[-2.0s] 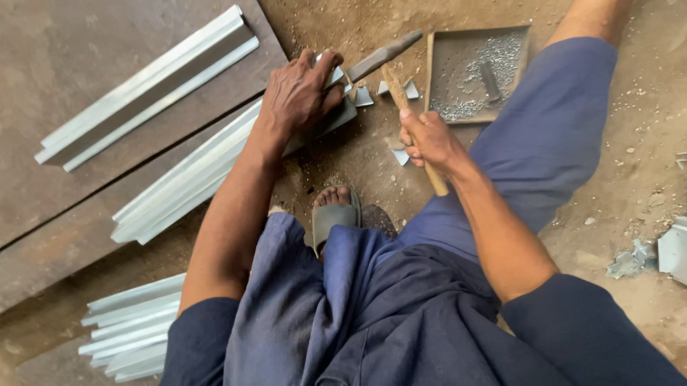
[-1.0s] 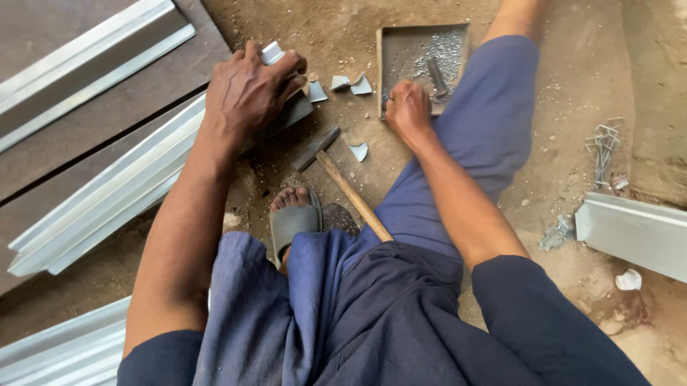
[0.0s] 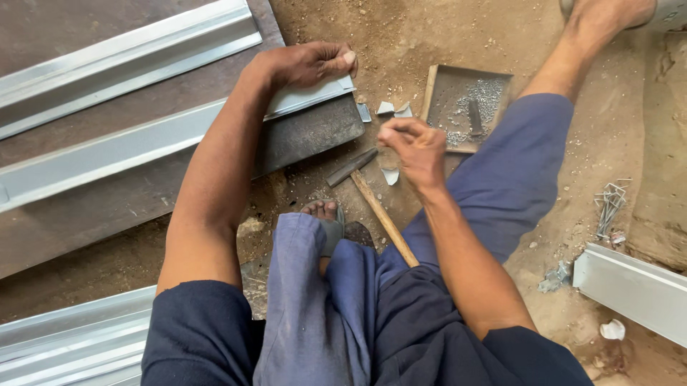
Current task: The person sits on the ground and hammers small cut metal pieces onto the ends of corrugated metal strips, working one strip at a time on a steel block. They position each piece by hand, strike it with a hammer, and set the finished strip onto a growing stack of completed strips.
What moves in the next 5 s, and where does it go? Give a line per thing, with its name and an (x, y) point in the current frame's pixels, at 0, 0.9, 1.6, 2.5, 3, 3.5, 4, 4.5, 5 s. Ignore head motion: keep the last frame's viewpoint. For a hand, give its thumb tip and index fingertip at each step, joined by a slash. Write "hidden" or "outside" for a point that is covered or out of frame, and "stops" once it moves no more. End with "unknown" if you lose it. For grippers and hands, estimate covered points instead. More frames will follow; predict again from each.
wooden-handled hammer: (375, 206) (375, 206) (377, 205) (388, 133) (405, 142) (405, 142) (399, 131) (408, 143) (451, 167)
left hand: (354, 65)/(355, 77) (356, 62)/(358, 76) (358, 56)/(356, 73) (359, 54)/(360, 63) (360, 52)/(360, 51) (358, 53)/(357, 57) stops
right hand: (385, 131)/(385, 126) (356, 96)/(362, 87) (367, 216)/(379, 218) (400, 161)/(397, 183) (403, 159)/(401, 181) (401, 157)/(400, 180) (404, 153)/(394, 181) (399, 159)/(400, 175) (417, 169)/(416, 175)

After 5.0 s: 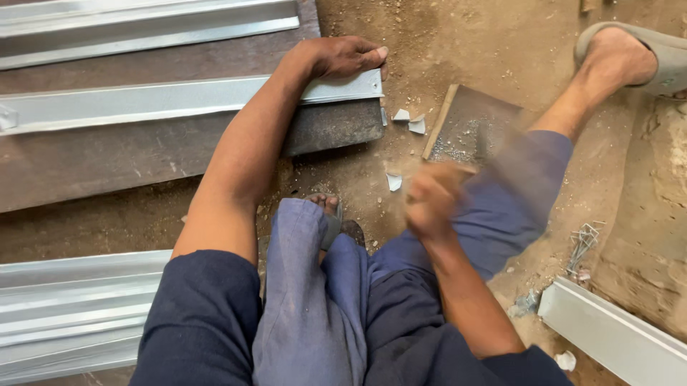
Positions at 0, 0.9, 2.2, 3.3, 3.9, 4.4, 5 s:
wooden-handled hammer: (467, 182) (434, 152) (434, 161) (384, 206) stops
corrugated metal strip: (188, 101) (194, 98) (267, 162) (273, 167) (264, 164) (255, 165) (256, 179)
left hand: (387, 56)/(381, 63) (366, 84)/(371, 67) (352, 143)/(383, 127) (367, 143)/(386, 128) (365, 142)/(383, 128) (359, 145)/(378, 127) (360, 174)/(380, 159)
right hand: (434, 179)/(428, 185) (428, 165)/(417, 191) (438, 164)/(434, 194) (454, 133)/(449, 136) (453, 134)/(451, 133) (420, 139)/(420, 136) (376, 132)/(376, 127)

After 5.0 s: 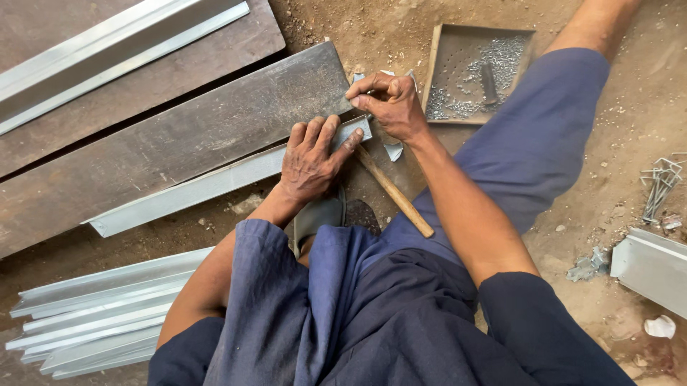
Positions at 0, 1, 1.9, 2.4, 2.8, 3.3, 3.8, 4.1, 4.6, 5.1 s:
wooden-handled hammer: (385, 183) (385, 183) (377, 174) (404, 149) (398, 149) (404, 149) (408, 141) (447, 175) (599, 313) (381, 175)
corrugated metal strip: (231, 177) (220, 170) (208, 173) (201, 176) (201, 177) (199, 176) (199, 176) (203, 177) (195, 178) (193, 174)
left hand: (342, 151)/(360, 129) (338, 121)/(340, 81) (353, 120)/(354, 80) (350, 118)/(359, 72) (350, 117)/(361, 66) (349, 113)/(357, 72) (350, 113)/(352, 74) (351, 112)/(354, 72) (350, 110)/(357, 66) (344, 100)/(346, 72)
right hand: (354, 100)/(352, 95) (350, 94)/(356, 79) (364, 168)/(381, 158) (409, 168)/(410, 186) (401, 162)/(403, 179) (402, 162)/(401, 174) (417, 167)/(404, 180) (411, 183)/(409, 179) (468, 228)/(453, 209) (379, 186)/(391, 197)

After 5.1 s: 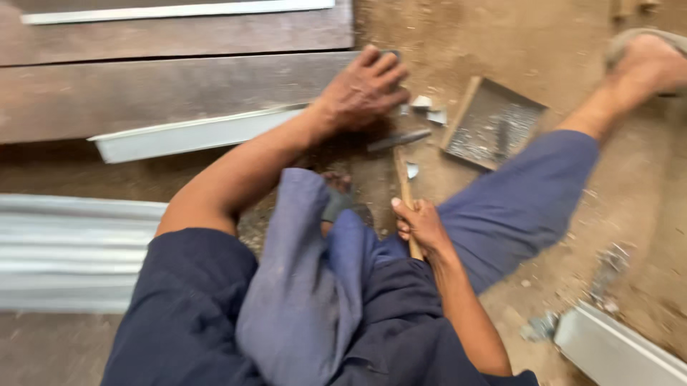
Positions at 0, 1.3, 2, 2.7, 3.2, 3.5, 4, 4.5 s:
wooden-handled hammer: (405, 188) (372, 189) (402, 175) (418, 179) (441, 191) stops
corrugated metal strip: (242, 129) (67, 257) (70, 250) stops
corrugated metal strip: (177, 6) (177, 6) outside (233, 88) (276, 98) stops
left hand: (389, 114)/(402, 90) (152, 237)/(170, 216) outside (295, 119)/(310, 82) (308, 111)/(311, 71) (389, 165)/(396, 149) (406, 175)/(408, 151) (413, 181)/(413, 143)
right hand: (394, 200)/(401, 213) (366, 199)/(378, 213) (374, 204)/(386, 218) (370, 202)/(388, 216) (423, 182)/(424, 185) (414, 180)/(413, 187) (406, 187)/(437, 161) (401, 186)/(406, 164)

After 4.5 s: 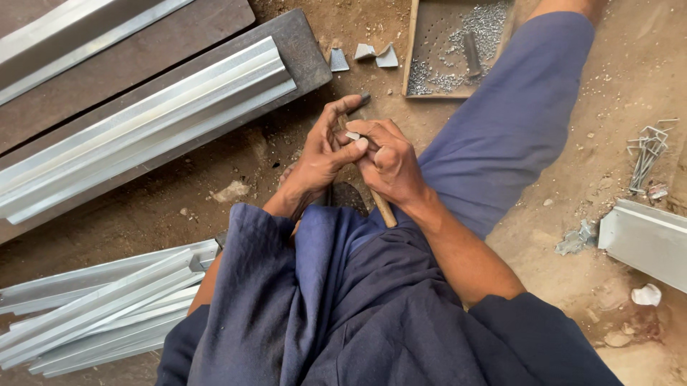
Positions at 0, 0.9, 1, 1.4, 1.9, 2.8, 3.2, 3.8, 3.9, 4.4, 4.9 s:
wooden-handled hammer: (371, 180) (371, 180) (371, 180) (371, 180) (371, 180) (357, 158) (395, 103) (390, 88) (400, 83) (405, 78) (413, 119)
corrugated metal strip: (142, 131) (159, 115) (164, 108) (158, 104) (156, 108) (152, 111) (162, 113) (159, 112) (155, 113) (155, 112) (163, 108)
small curved metal piece: (355, 137) (341, 47) (339, 43) (339, 51) (336, 52) (335, 46) (333, 46) (333, 43) (333, 42) (325, 47) hidden
left hand: (366, 144)/(357, 98) (284, 86)/(261, 60) (295, 83)/(271, 55) (295, 81)/(274, 53) (293, 79)/(275, 48) (333, 59)/(319, 32) (334, 60)/(318, 29) (332, 59)/(316, 31) (329, 59)/(314, 30) (316, 59)/(301, 35) (310, 52)/(310, 13)
right hand: (360, 150)/(352, 127) (340, 64)/(337, 33) (337, 59)/(332, 35) (336, 57)/(340, 70) (330, 59)/(331, 61) (353, 147)/(365, 156) (392, 128)/(392, 153) (395, 105)/(389, 139) (400, 102)/(389, 137) (402, 88)/(395, 126) (418, 121)/(408, 149)

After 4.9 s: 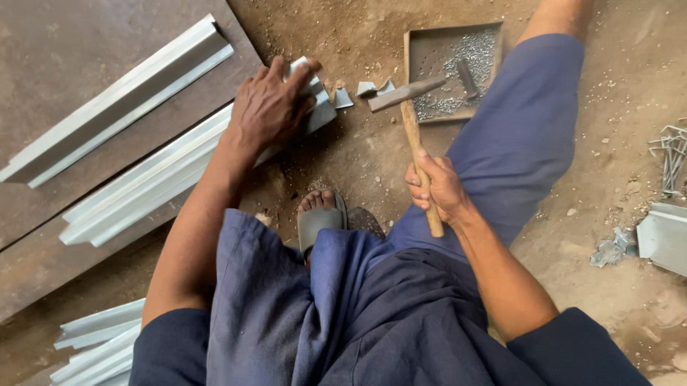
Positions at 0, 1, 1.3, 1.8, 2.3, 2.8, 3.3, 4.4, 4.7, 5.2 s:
wooden-handled hammer: (415, 145) (397, 160) (385, 189) (385, 189) (385, 189) (385, 189) (385, 189) (379, 112) (371, 107) (359, 100)
left hand: (317, 95)/(315, 63) (325, 79)/(326, 51) (327, 76)/(328, 60) (340, 71)/(327, 63) (320, 47)/(329, 58) (310, 34)/(322, 49) (316, 45)/(329, 54) (315, 25)/(331, 43) (318, 27)/(331, 38) (317, 22)/(328, 35)
right hand: (423, 145)/(417, 172) (398, 164)/(399, 185) (406, 151)/(407, 148) (414, 87)/(415, 95) (409, 97)/(409, 92) (323, 77)/(319, 73) (324, 77)/(327, 64) (383, 132)/(381, 155) (375, 127)/(381, 153) (372, 127)/(378, 151)

